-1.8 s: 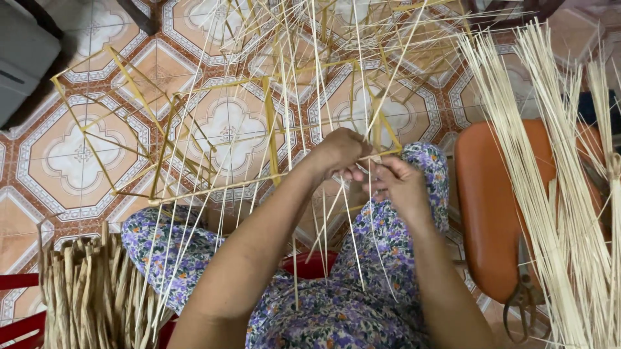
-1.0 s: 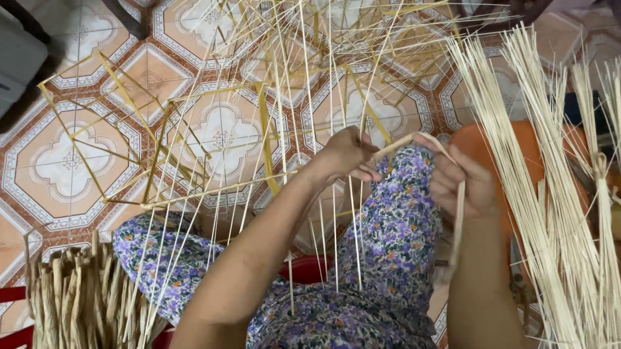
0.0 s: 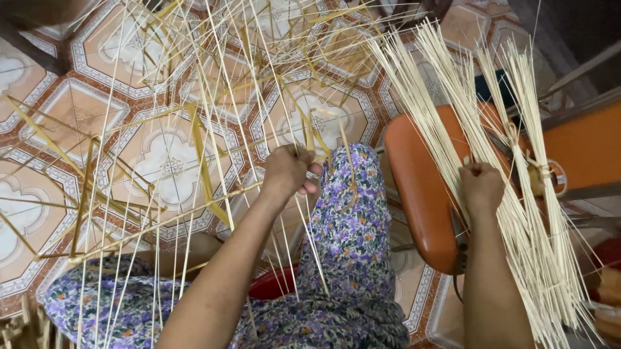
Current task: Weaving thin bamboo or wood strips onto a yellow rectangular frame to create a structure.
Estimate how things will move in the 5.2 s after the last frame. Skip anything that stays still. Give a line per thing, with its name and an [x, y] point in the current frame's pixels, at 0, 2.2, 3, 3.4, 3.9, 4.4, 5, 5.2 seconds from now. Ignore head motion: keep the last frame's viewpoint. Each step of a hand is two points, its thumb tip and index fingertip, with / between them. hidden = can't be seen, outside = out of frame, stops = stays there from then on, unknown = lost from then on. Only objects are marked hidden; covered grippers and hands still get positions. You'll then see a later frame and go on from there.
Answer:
yellow wire frame with strips attached: [202, 170] [199, 170] [197, 170] [196, 169] [194, 167] [196, 165] [193, 166] [189, 168]
flat pale binding strip: [346, 155] [334, 156] [338, 161] [337, 162] [330, 146] [334, 146] [336, 170] [350, 150]
thin bamboo strip: hidden [394, 38] [309, 130] [304, 142] [276, 107] [276, 102] [286, 102] [296, 97]
left hand: [309, 153]/[312, 160] [300, 148]/[302, 151] [301, 151]/[304, 153] [299, 153]/[299, 152] [294, 152]/[304, 152] [299, 151]/[306, 153] [309, 167]/[304, 164] [307, 171]/[300, 166]
right hand: [463, 169]/[470, 169] outside/[430, 1] [304, 86]/[306, 95] [320, 100]/[318, 105] [301, 179]/[302, 154] [296, 169]/[298, 160] [351, 171]/[348, 176] [356, 153]/[347, 161]

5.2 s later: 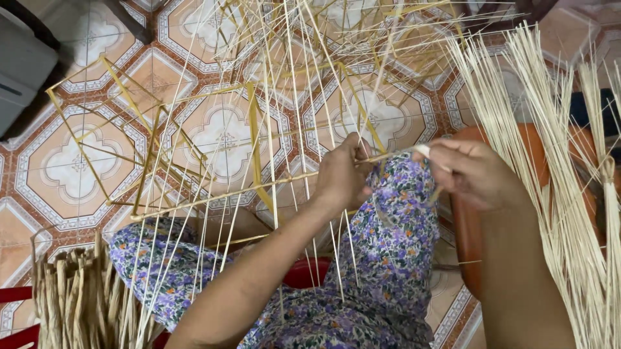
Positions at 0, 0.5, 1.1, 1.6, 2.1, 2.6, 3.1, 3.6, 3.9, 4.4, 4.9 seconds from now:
flat pale binding strip: [423, 152] [413, 163] [422, 170] [405, 158] [410, 209] [458, 187] [415, 155] [385, 196] [403, 194] [469, 183] [397, 128]
thin bamboo strip: [376, 87] [407, 86] [438, 119] [435, 101] [411, 95] [437, 115] [460, 154] [414, 98] [411, 104] [483, 181] [471, 152]
left hand: [371, 167]/[365, 160] [388, 188]/[378, 177] [386, 193]/[380, 191] [383, 193]/[383, 185] [373, 176]/[374, 172] [385, 178]/[385, 156] [370, 182]/[377, 165] [387, 184]/[380, 177] [387, 184]/[381, 182] [390, 192]/[388, 189] [377, 189]/[381, 173]
right hand: [430, 157]/[416, 163] [406, 131]/[387, 143] [411, 204]/[406, 195] [387, 212]/[390, 195] [421, 211]/[412, 213] [480, 198]/[447, 189] [432, 134]/[407, 136] [432, 201]/[424, 191] [414, 203]/[401, 209] [456, 159]/[429, 162] [424, 121]/[402, 136]

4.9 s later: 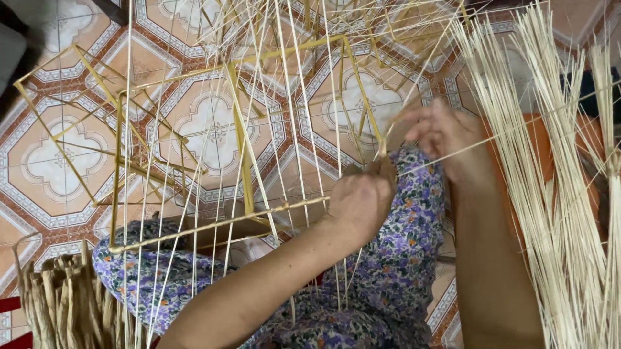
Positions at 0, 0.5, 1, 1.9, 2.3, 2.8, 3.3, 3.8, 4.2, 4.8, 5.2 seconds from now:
flat pale binding strip: [396, 121] [393, 121] [395, 124] [415, 205] [443, 151] [379, 132] [408, 144] [436, 154] [471, 223] hidden hidden
thin bamboo strip: [475, 145] [429, 105] [433, 121] [370, 98] [382, 95] hidden hidden hidden hidden hidden hidden
left hand: [377, 186]/[380, 169] [395, 194]/[381, 192] [400, 183]/[379, 198] [388, 169]/[386, 178] [406, 184]/[391, 180] [387, 167]/[377, 186] [385, 156]/[374, 165] [404, 161]/[403, 149] [399, 162]/[400, 157] [404, 170]/[400, 159] [404, 193]/[405, 173]
right hand: [425, 113]/[402, 130] [385, 209]/[388, 191] [391, 202]/[397, 201] [432, 218]/[418, 223] [453, 154]/[427, 159] [438, 148]/[427, 147] [419, 163]/[418, 160] [446, 177]/[436, 175] [463, 222]/[461, 217] [388, 189]/[393, 191] [407, 190]/[408, 184]

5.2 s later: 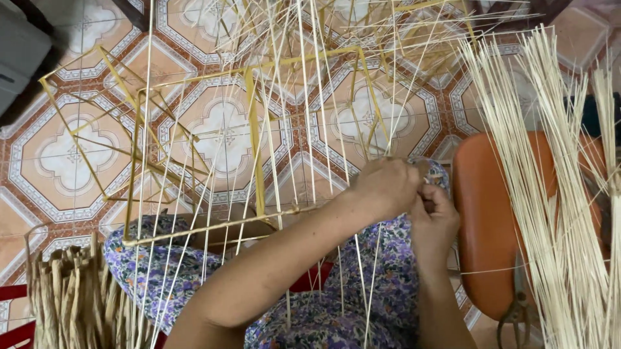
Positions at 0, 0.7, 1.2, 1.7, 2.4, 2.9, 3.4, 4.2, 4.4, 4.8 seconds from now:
yellow wire frame with strips attached: [257, 142] [257, 145] [252, 146] [245, 148] [241, 138] outside outside outside outside outside
bare yellow wire frame: [115, 124] [115, 124] [115, 124] [115, 124] [115, 124] [115, 124] [115, 124] [127, 158] [133, 151] [94, 125]
flat pale binding strip: hidden [422, 191] [448, 207] [453, 163] [387, 177] [366, 2] outside outside outside hidden
left hand: [409, 196]/[411, 176] [416, 187]/[409, 186] [415, 188]/[415, 184] [408, 184]/[407, 186] [182, 221]/[183, 205] [143, 220]/[143, 211] [132, 177]/[112, 173] [133, 215]/[130, 212] [122, 202]/[122, 203] unknown
right hand: [412, 193]/[413, 188] [426, 203]/[427, 200] [499, 214]/[495, 217] [495, 152]/[477, 147] [414, 154]/[411, 157] outside outside outside outside [365, 72]/[359, 71]

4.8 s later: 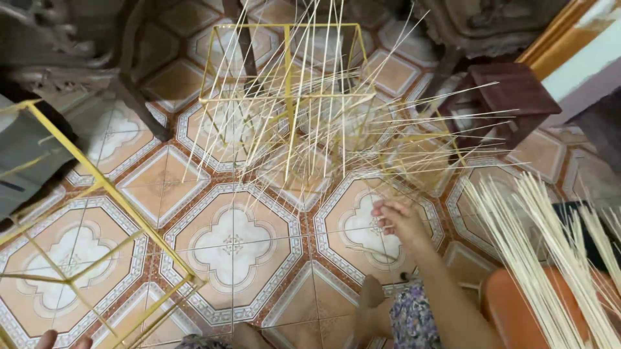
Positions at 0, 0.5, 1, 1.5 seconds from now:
bare yellow wire frame: [106, 259] [42, 229] [275, 235] outside
right hand: [386, 207]/[379, 204] [392, 238]/[385, 232] [461, 300]/[446, 273] outside/[571, 334]

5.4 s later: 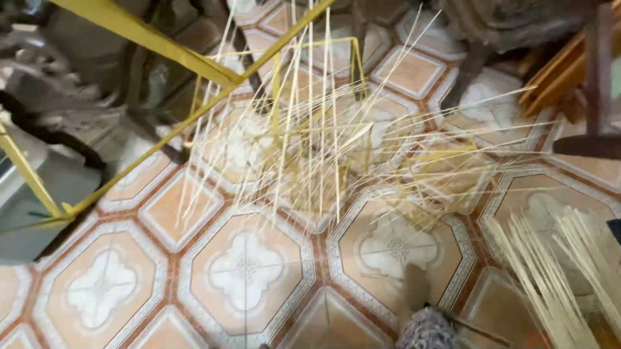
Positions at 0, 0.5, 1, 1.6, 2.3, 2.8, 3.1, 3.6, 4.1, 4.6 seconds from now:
bare yellow wire frame: hidden hidden [136, 315] [307, 324] [309, 331] [319, 298] [319, 304] [315, 303] [355, 275] [349, 268]
small dark maroon wooden stool: hidden [374, 260] [312, 270] [319, 272] [304, 307] stops

